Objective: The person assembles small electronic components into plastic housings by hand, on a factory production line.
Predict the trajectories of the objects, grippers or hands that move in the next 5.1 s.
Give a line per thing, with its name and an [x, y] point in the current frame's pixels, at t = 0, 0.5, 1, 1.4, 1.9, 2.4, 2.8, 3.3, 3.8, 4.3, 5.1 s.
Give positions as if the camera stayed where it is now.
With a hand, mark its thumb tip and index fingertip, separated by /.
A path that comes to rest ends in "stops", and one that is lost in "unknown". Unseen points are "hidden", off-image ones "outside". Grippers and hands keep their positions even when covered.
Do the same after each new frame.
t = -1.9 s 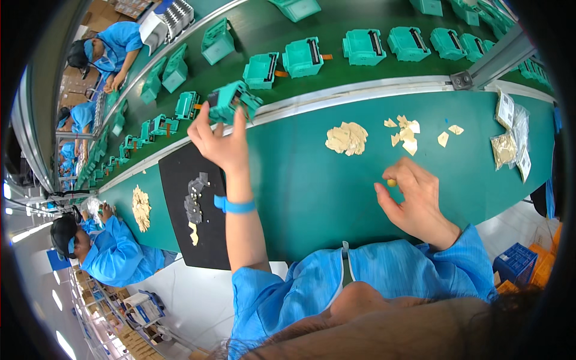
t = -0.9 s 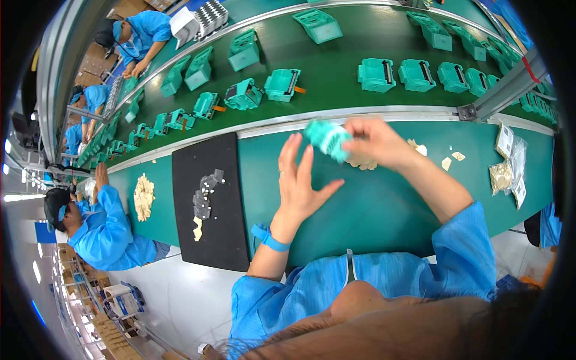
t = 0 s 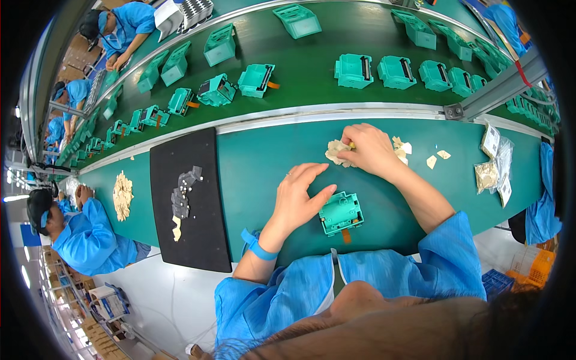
green plastic housing: [341, 213] [341, 213] [341, 213] [341, 213] [341, 213] [341, 213] [341, 213] [341, 213] [341, 213] [341, 213] [362, 214]
black adhesive film piece with beige backing: [342, 152] [342, 167] [344, 166] [345, 169] [354, 173] [369, 162] [371, 161] [358, 168] [366, 175] [372, 177] [375, 195]
left hand: [333, 189]/[325, 166] [334, 170]/[334, 162] [343, 177]/[340, 162] [342, 176]/[345, 173] [346, 178]/[349, 174] [359, 173]/[360, 169] [363, 176]/[365, 172] [354, 179]/[352, 173] [362, 187]/[363, 180] [366, 187]/[367, 181] [365, 192]/[371, 170]
right hand: [341, 155]/[351, 145] [343, 165]/[345, 168] [341, 174]/[344, 174] [357, 179]/[353, 170] [390, 158]/[394, 156] [372, 174]/[380, 170] [375, 175]/[379, 170] [376, 178]/[377, 173] [371, 186]/[374, 181] [395, 176]/[398, 177] [384, 205]/[387, 197]

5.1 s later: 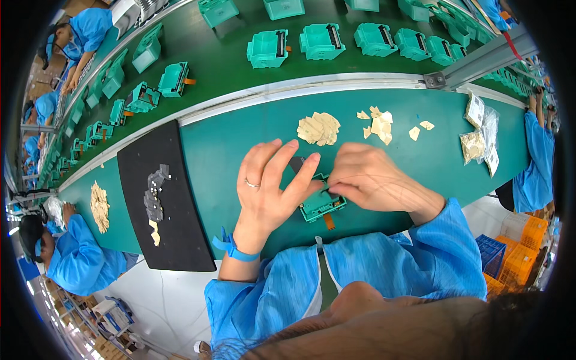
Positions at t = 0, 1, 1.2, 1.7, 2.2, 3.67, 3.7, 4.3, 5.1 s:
green plastic housing: [321, 201] [335, 197] [335, 196] [335, 194] [332, 197] [331, 197] [331, 194] [184, 75] [181, 77]
green plastic housing: [321, 41] [321, 41] [321, 41] [321, 41] [321, 41] [321, 41] [321, 41] [321, 41] [289, 179]
black adhesive film piece with beige backing: [326, 183] [349, 182] [349, 182] [348, 178] [343, 187] [328, 199] [325, 196] [179, 71] hidden
left hand: [314, 179]/[313, 156] [332, 210]/[325, 188] [333, 210]/[326, 186] [333, 210]/[325, 185] [330, 208]/[328, 187] [330, 216]/[324, 200] [326, 211]/[320, 194] [193, 81]/[165, 79] [285, 190]/[267, 167]
right hand: [338, 193]/[340, 184] [338, 178]/[347, 179] [338, 178]/[346, 179] [338, 175]/[347, 176] [345, 178]/[342, 167] [348, 181]/[353, 170] [351, 175]/[358, 164] [360, 154]/[364, 149] [302, 168]/[295, 157]

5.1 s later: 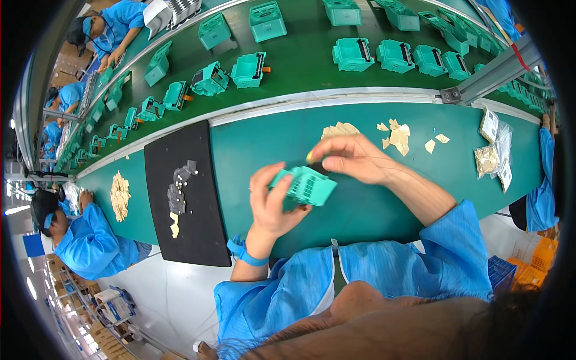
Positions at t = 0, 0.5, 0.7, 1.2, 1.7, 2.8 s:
green plastic housing: [306, 186] [337, 213] [353, 219] stops
black adhesive film piece with beige backing: [319, 167] [334, 175] [340, 179] [349, 193] [362, 213] [360, 190]
left hand: [304, 195]/[288, 174] [336, 222]/[334, 188] [346, 207]/[336, 177] [358, 207]/[358, 189] [361, 221]/[365, 211] [354, 196]/[353, 188]
right hand: [321, 176]/[315, 165] [330, 169]/[333, 162] [340, 180]/[348, 178] [347, 195]/[358, 195] [364, 216]/[369, 209] [410, 146]/[410, 143]

